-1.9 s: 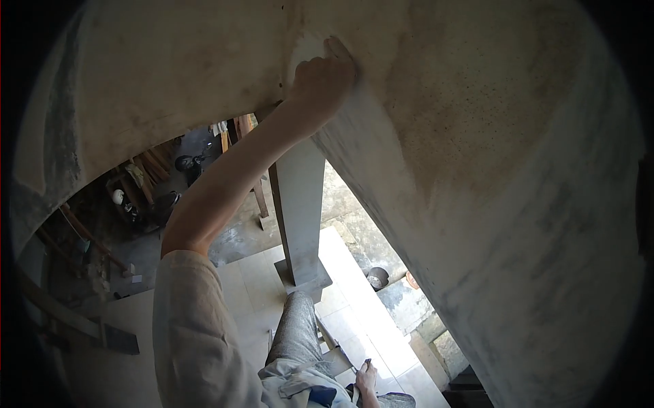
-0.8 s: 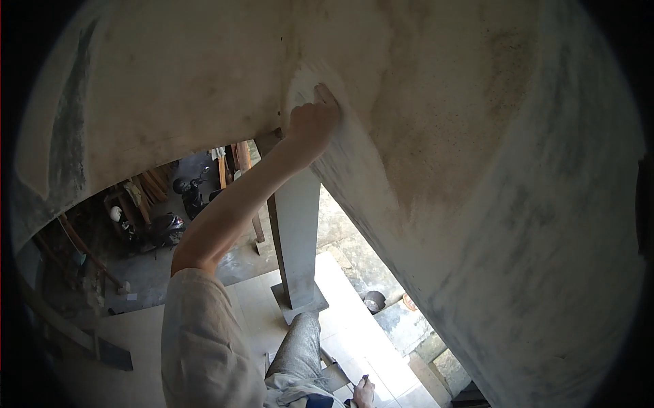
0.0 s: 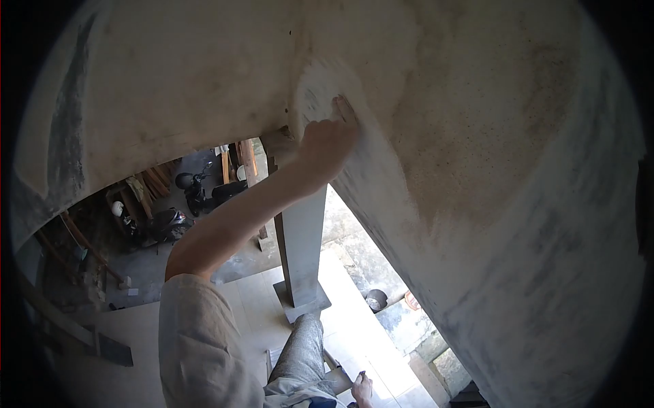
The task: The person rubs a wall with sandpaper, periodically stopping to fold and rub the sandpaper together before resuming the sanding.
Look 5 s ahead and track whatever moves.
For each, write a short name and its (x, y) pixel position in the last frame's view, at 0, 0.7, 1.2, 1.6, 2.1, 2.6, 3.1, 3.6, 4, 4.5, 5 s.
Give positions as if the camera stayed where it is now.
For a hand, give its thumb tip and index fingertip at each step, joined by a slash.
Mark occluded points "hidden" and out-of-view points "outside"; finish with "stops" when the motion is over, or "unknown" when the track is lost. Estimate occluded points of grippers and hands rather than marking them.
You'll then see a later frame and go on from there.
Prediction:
folded dusty sandpaper: (340, 110) (339, 121) (332, 111) (338, 108) (353, 122) (359, 131) (369, 154) (382, 180) (392, 202) (378, 171) (394, 217)
left hand: (334, 126)/(333, 106) (332, 132)/(331, 103) (333, 144)/(334, 111) (338, 134)/(337, 104) (345, 142)/(346, 111) (356, 163)/(359, 131) (355, 164)/(356, 145) (365, 181)/(372, 151) (374, 201)/(384, 167) (371, 194)/(370, 159) (379, 218)/(381, 185)

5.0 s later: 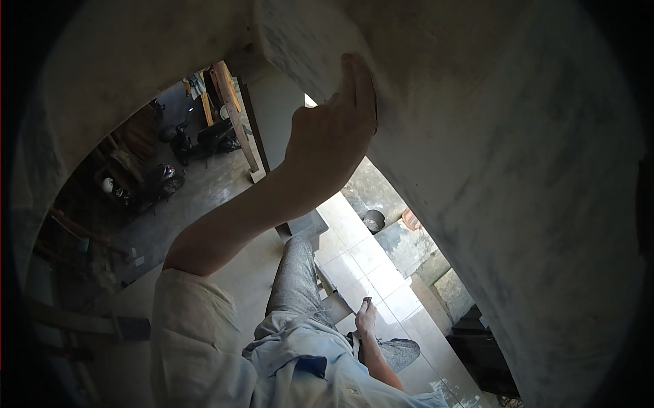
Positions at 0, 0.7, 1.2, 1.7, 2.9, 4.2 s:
folded dusty sandpaper: (366, 94) (379, 126) (363, 86) (385, 152) (395, 160) (364, 96)
left hand: (346, 97)/(343, 54) (370, 124)/(363, 78) (358, 112)/(355, 61) (367, 162)/(375, 116) (387, 179)/(398, 131) (380, 110)/(359, 76)

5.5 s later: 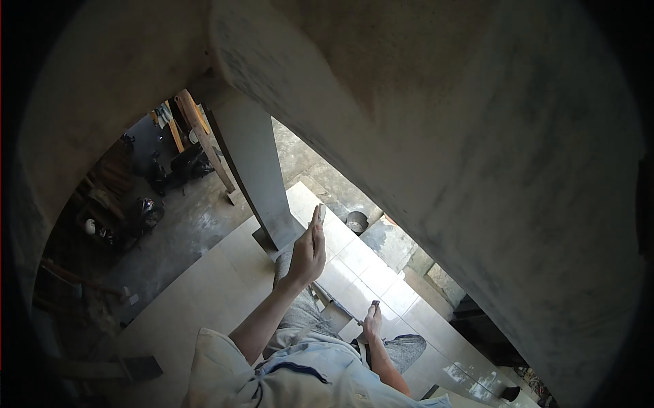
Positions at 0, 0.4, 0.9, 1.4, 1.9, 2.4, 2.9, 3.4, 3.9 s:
folded dusty sandpaper: (321, 214) (343, 266) (357, 263) (356, 266) (301, 181) (305, 121) (294, 78) (297, 77) (314, 81)
folded dark brown sandpaper: (375, 307) (384, 279) (367, 267) (364, 283) (368, 321) stops
left hand: (321, 229)/(317, 208) (340, 262)/(347, 260) (357, 262)/(365, 261) (355, 266)/(361, 263) (305, 170)/(309, 184) (311, 100)/(297, 130) (301, 66)/(287, 102) (300, 61)/(289, 97) (305, 62)/(295, 99)
right hand: (373, 306)/(373, 304) (379, 282)/(378, 280) (362, 276)/(363, 260) (377, 273)/(370, 271) (374, 303)/(375, 310) (368, 318)/(373, 325) stops

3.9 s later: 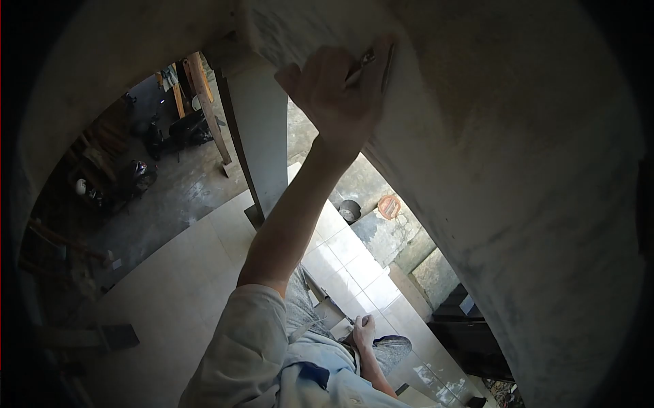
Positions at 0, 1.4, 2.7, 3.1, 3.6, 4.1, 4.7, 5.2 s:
folded dusty sandpaper: (374, 63) hidden (341, 20) (336, 37) (380, 128) (380, 87) (339, 60) (352, 129)
left hand: (369, 39)/(346, 80) outside/(351, 22) (355, 16)/(339, 47) (342, 21)/(329, 52) (376, 71)/(363, 104) (379, 46)/(360, 81) (350, 47)/(338, 74) (353, 102)/(344, 132)

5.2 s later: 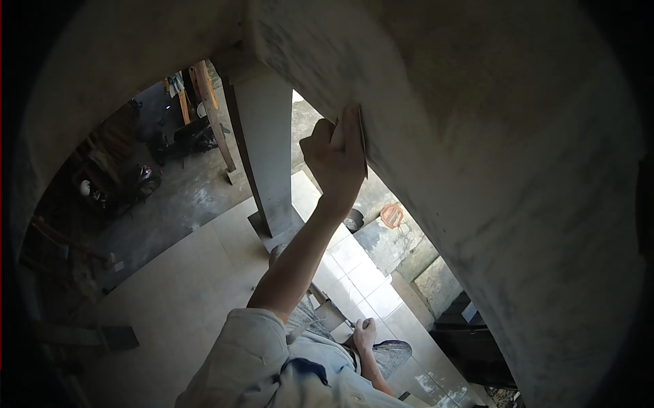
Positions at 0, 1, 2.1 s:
folded dusty sandpaper: (349, 135) (331, 89) (297, 30)
left hand: (350, 110)/(342, 138) (367, 123)/(336, 81) (313, 47)/(311, 16)

